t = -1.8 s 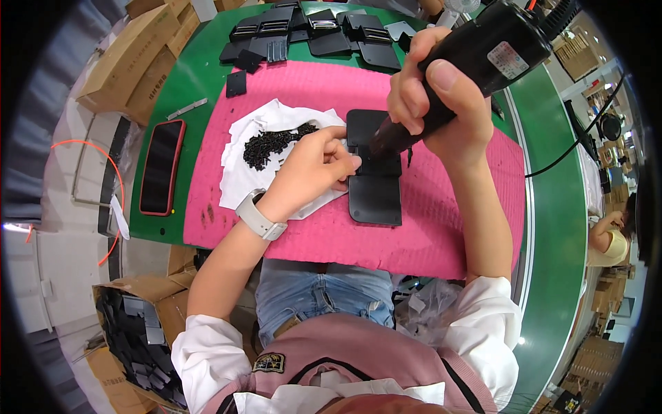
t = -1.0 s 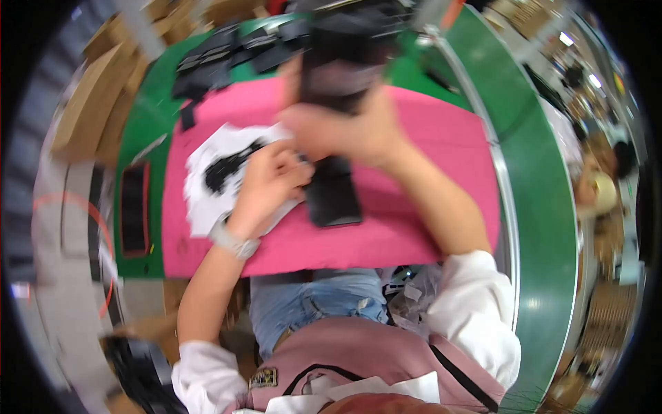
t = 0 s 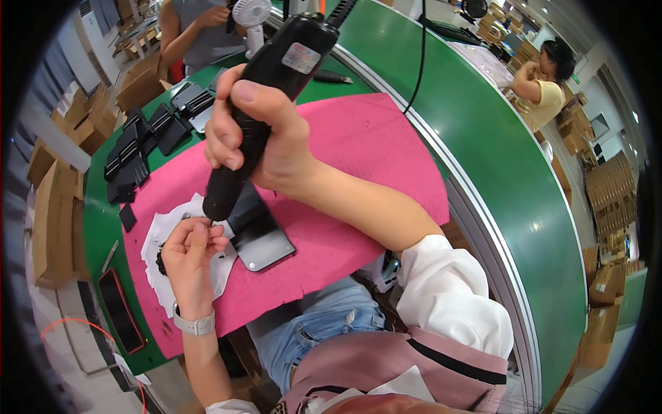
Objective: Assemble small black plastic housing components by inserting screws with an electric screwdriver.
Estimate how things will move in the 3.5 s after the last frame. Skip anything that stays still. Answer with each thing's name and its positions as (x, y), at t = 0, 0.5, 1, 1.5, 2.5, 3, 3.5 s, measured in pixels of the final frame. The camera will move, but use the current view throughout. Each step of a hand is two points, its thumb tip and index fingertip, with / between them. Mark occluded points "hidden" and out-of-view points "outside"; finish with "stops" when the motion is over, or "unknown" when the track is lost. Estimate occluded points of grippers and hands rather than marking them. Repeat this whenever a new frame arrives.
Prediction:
black electric screwdriver: (265, 103) (246, 132) (241, 113) (233, 118) (265, 92) (318, 100) (321, 112)
black plastic housing: (257, 228) (257, 228) (250, 216) (252, 215) (253, 215) outside hidden
left hand: (200, 224)/(206, 220) (214, 224)/(217, 217) (252, 235)/(223, 205) (248, 233)/(235, 208) (251, 227)/(238, 208) outside outside
right hand: (244, 85)/(220, 94) (283, 69)/(226, 84) (248, 84)/(221, 96) (229, 111)/(217, 115) (253, 85)/(242, 82) (307, 91)/(315, 59) (189, 141)/(162, 120)

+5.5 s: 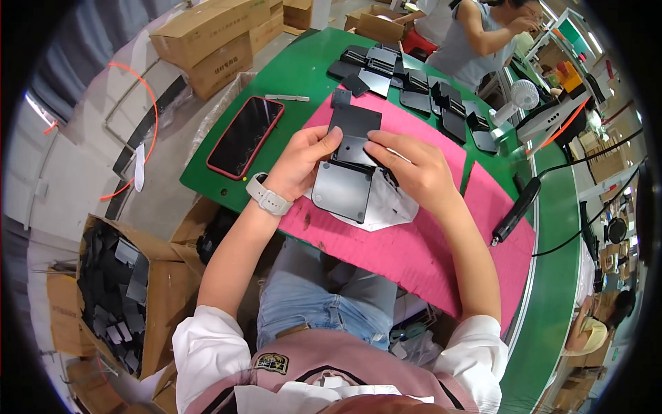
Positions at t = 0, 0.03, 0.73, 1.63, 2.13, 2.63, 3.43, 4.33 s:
black electric screwdriver: (516, 210) (516, 210) (516, 210) (520, 180) (557, 167) (553, 171) (528, 156) (513, 148)
black plastic housing: (348, 164) (348, 164) (440, 198) (444, 204) (444, 204) (444, 204) (435, 205) (434, 207)
left hand: (337, 127)/(350, 136) (337, 129)/(350, 138) (369, 166)/(371, 154) (404, 142)/(405, 152) (431, 156)/(436, 164) (427, 166)/(432, 171) (425, 193)/(413, 199) (425, 198)/(413, 207)
right hand: (391, 160)/(379, 145) (390, 162)/(377, 147) (449, 207)/(456, 193) (517, 166)/(513, 168) (584, 171)/(566, 123) (576, 184)/(558, 143) (508, 143)/(497, 130) (477, 147)/(478, 144)

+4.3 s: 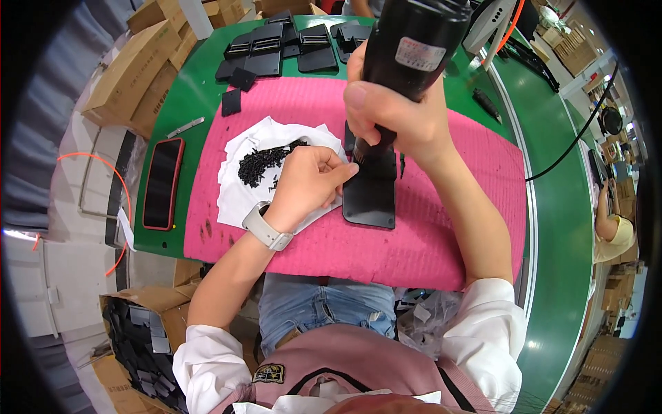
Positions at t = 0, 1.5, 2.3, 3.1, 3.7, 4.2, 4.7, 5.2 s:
black electric screwdriver: (401, 67) (490, 129) (495, 136) (491, 140) (484, 166) (495, 160) stops
black plastic housing: (369, 174) (374, 189) (379, 184) (376, 186) (373, 187) (361, 162) (258, 287) (203, 390)
black plastic housing: (352, 46) (352, 46) (352, 46) (352, 46) (352, 46) (352, 46) (352, 46) (367, 51)
left hand: (353, 168)/(343, 184) (357, 162)/(366, 163) (363, 176)/(353, 173) (365, 176)/(348, 179) (279, 167)/(269, 161) (259, 190)/(221, 163) (252, 295)/(247, 228) (185, 389)/(191, 387)
right hand: (346, 94)/(357, 86) (559, 125)/(510, 79) (514, 142)/(478, 111) (450, 146)/(440, 126) (464, 150)/(475, 92) (366, 203)/(364, 129) (351, 268)/(326, 268) (362, 54)/(373, 34)

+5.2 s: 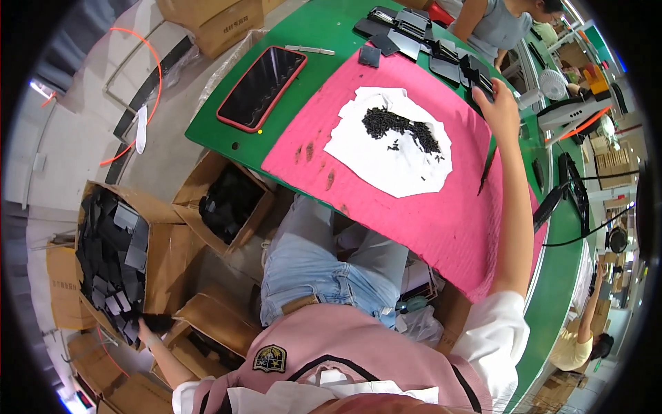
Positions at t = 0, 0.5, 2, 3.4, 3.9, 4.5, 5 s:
black electric screwdriver: (546, 209) (546, 209) (546, 209) (546, 209) (530, 212) (576, 189) (576, 174)
black plastic housing: (482, 87) (488, 85) (337, 145) (462, 197) (469, 198) stops
small black square plate: (369, 56) (369, 56) (376, 47) (464, 191) stops
left hand: (137, 316)/(143, 315) (136, 294)/(134, 304) (355, 141)/(335, 141) (379, 120)/(378, 110) (390, 110)/(387, 108) (484, 167)/(483, 168) (470, 147)/(470, 153)
right hand: (478, 87)/(490, 77) (480, 88)/(498, 87) (374, 53)/(388, 41) (478, 203)/(488, 190) (534, 194)/(546, 205) (595, 187)/(579, 146) (613, 188)/(598, 147)

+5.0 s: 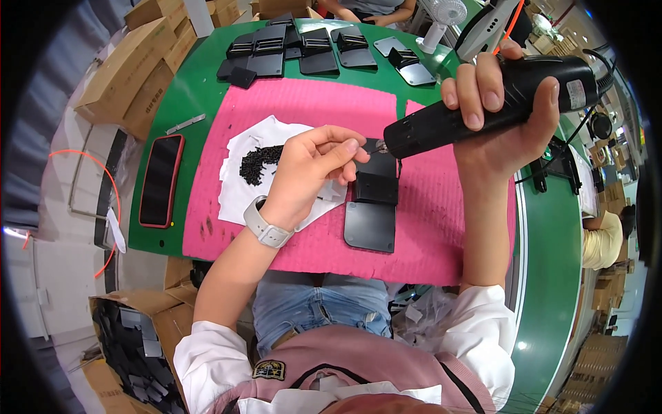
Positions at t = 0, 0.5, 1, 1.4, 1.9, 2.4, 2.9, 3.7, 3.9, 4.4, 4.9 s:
black electric screwdriver: (491, 103) (496, 129) (495, 133) (492, 123) (492, 132) (486, 128) (489, 142) (475, 146) (489, 146) (493, 150) (482, 151)
black plastic housing: (372, 197) (372, 197) (372, 197) (372, 193) (371, 195) (371, 195) (371, 194) (360, 203) stops
left hand: (354, 140)/(361, 144) (364, 154)/(371, 150) (365, 161)/(372, 154) (359, 176)/(338, 149) (363, 182)/(353, 169) (361, 183)/(350, 169) (361, 184)/(350, 168) (362, 153)/(378, 161) (366, 162)/(377, 175) (371, 178)/(374, 177) (367, 187)/(366, 180)
right hand: (561, 92)/(508, 45) (566, 125)/(531, 73) (571, 145)/(532, 90) (484, 115)/(446, 90) (464, 148)/(444, 127) (465, 132)/(441, 116) (434, 167)/(429, 142) (540, 137)/(506, 100) (555, 140)/(525, 101) (557, 144)/(531, 107) (541, 146)/(509, 108)

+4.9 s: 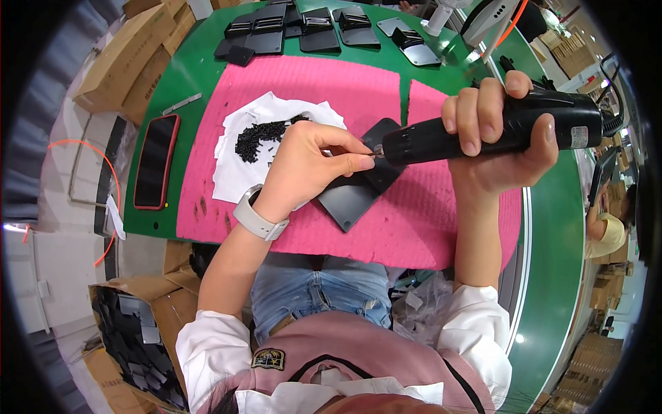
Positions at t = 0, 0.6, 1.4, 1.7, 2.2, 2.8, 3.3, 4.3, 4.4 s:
black electric screwdriver: (491, 127) (483, 125) (475, 107) (454, 81) (454, 86) (478, 118) stops
black plastic housing: (360, 178) (360, 178) (362, 177) (364, 178) (367, 179) (357, 148) (334, 172) (228, 381) (228, 381)
left hand: (369, 164)/(367, 157) (369, 165)/(360, 157) (359, 153)/(351, 143) (353, 157)/(348, 144) (361, 154)/(351, 151) (343, 109)/(341, 119) (321, 131)/(326, 136) (213, 374)/(212, 385) (206, 374)/(211, 386)
right hand: (554, 124)/(521, 81) (541, 104)/(511, 72) (480, 90)/(443, 68) (409, 74)/(393, 67) (399, 92)/(386, 72) (451, 145)/(469, 110) (410, 145)/(406, 116) (307, 139)/(289, 136) (299, 136)/(283, 134)

